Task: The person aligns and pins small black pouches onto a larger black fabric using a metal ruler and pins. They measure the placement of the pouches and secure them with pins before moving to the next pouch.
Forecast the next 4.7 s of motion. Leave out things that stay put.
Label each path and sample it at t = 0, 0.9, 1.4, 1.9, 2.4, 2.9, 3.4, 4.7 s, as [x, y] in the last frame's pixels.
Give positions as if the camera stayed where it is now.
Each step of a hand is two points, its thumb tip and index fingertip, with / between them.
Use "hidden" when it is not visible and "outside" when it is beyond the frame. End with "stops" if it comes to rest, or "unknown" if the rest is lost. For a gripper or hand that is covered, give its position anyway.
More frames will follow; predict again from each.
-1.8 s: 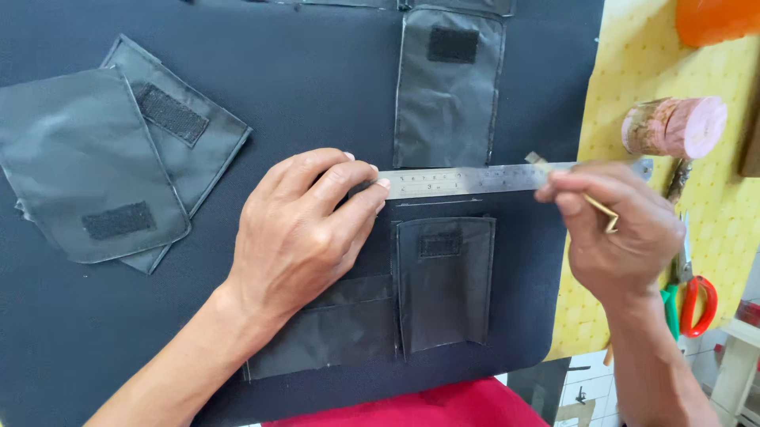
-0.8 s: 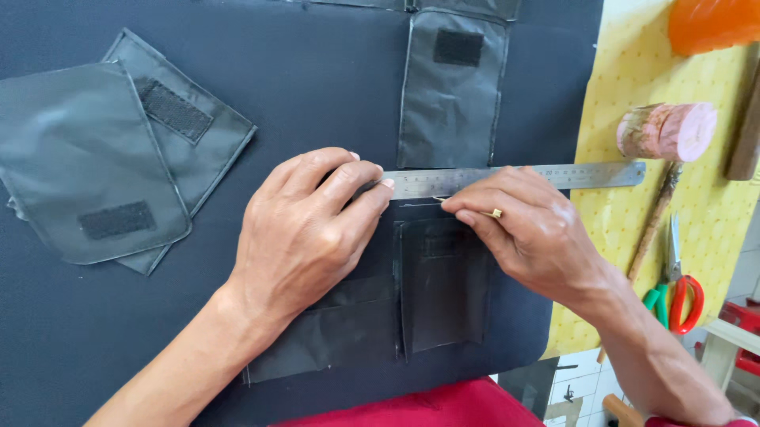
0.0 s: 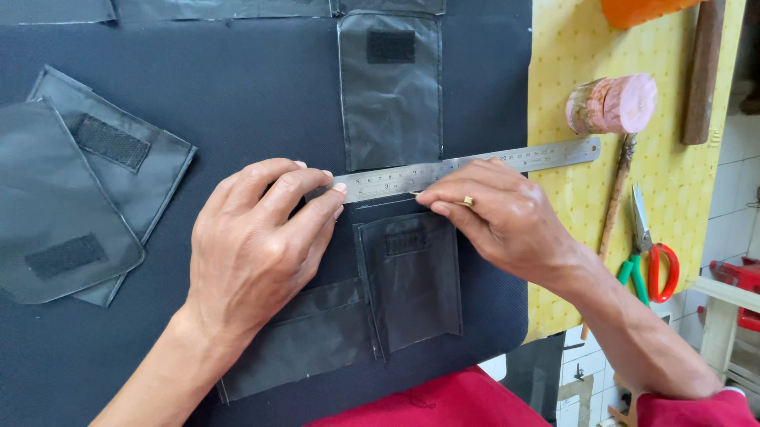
metal ruler: [457, 170] [449, 164] [503, 153] [564, 165] [573, 190] stops
thin brass marking pin: [442, 197] [515, 178] [572, 235] [603, 269] [517, 270] [530, 250] [256, 217] [89, 301]
black rounded flap with velcro: [50, 204] [50, 204] [50, 204] [50, 204] [50, 204] [50, 204] [36, 247] outside
black rectangular pouch with velcro: [121, 178] [121, 178] [121, 178] [121, 178] [121, 178] [121, 178] [121, 178] [114, 400]
large black fabric panel: [243, 202] [243, 202] [243, 202] [271, 223] [274, 250] [288, 220] [208, 381] [208, 381]
right hand: [435, 205]/[422, 200] [505, 207]/[499, 177] [545, 241]/[547, 227] [574, 260]/[603, 242] [478, 288]/[524, 247] [501, 265]/[542, 224] [248, 243]/[222, 206] [115, 342]/[46, 297]

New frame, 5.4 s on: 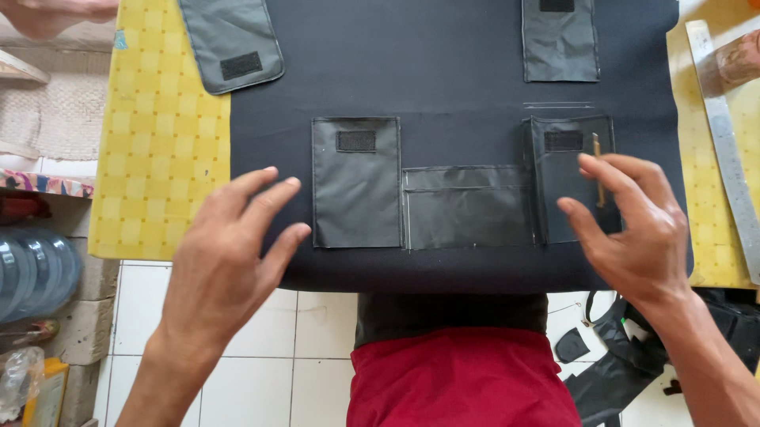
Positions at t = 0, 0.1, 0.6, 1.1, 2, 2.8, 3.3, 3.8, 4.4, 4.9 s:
thin brass marking pin: [597, 170] [617, 192] [592, 201] [590, 200] [401, 158] [402, 158] [400, 165] stops
left hand: [303, 228]/[292, 182] [335, 234]/[330, 192] [383, 259]/[375, 193] [387, 255]/[382, 199] [383, 258]/[381, 200] [385, 250]/[381, 199] [386, 249]/[382, 198] [315, 216]/[329, 190] [320, 218]/[328, 198] [317, 240]/[305, 227]
right hand: [566, 199]/[585, 159] [585, 212]/[604, 182] [564, 219]/[582, 190] [560, 220]/[581, 189] [401, 208]/[393, 165] [400, 220]/[394, 165] [401, 245]/[394, 172] stops

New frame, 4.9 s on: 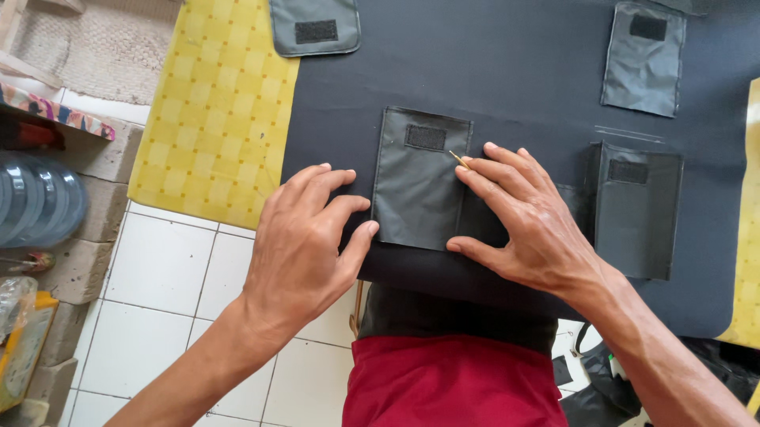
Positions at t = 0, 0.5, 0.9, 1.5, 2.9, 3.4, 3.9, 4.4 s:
left hand: [371, 225]/[362, 209] [382, 225]/[366, 201] [371, 227]/[357, 214] [372, 227]/[377, 214] [385, 222]/[415, 177] [341, 182]/[359, 159] [352, 223]/[374, 220] [370, 251]/[373, 223]

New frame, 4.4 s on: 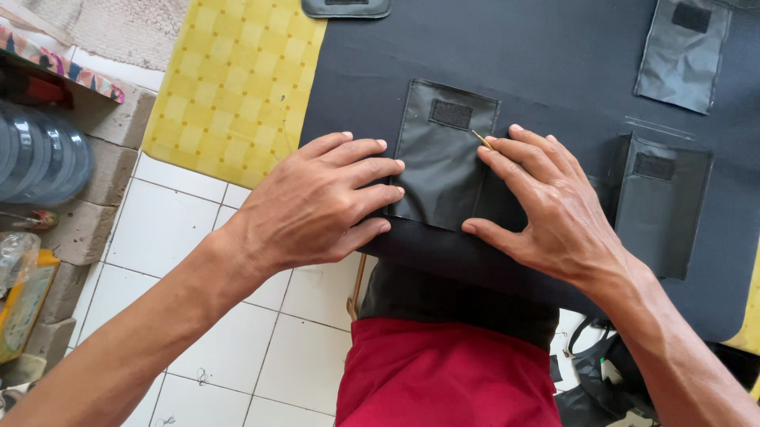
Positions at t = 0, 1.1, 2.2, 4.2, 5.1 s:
metal ruler: hidden hidden outside [704, 240] [544, 156]
thin brass marking pin: [488, 145] [488, 142] [505, 148] hidden [606, 119]
left hand: [389, 222]/[394, 194] [392, 209]/[394, 185] [482, 197]/[502, 113] [473, 205]/[486, 143] [478, 189]/[479, 146]
right hand: [468, 227]/[480, 149] [467, 228]/[481, 149] [471, 223]/[502, 149] [753, 302]/[757, 280] [588, 159]/[584, 143]

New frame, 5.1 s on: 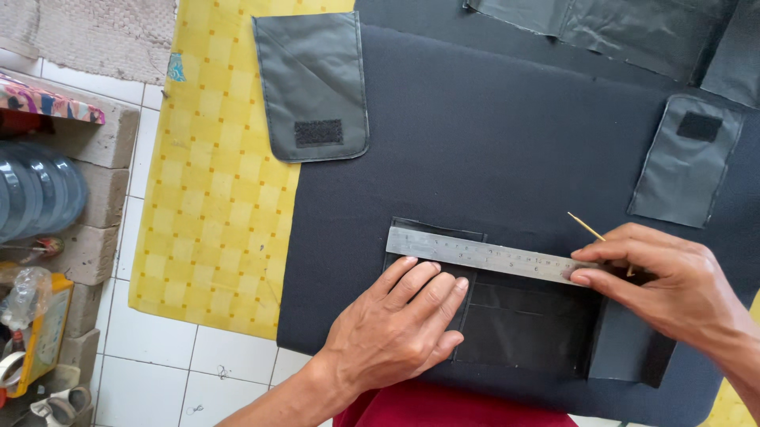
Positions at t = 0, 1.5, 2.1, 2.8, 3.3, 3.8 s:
metal ruler: [534, 266] [531, 257] [660, 254] [517, 367] [468, 389] [479, 391]
thin brass marking pin: [600, 238] [597, 231] [721, 315] [550, 412] [479, 391] [478, 401]
black rectangular pouch with velcro: [430, 285] [430, 285] [431, 289] [431, 297] stops
right hand: [578, 280]/[575, 259] [573, 270]/[570, 255] [676, 351]/[685, 310] [508, 424]/[529, 393] [433, 412]/[461, 376] [433, 417]/[458, 390]

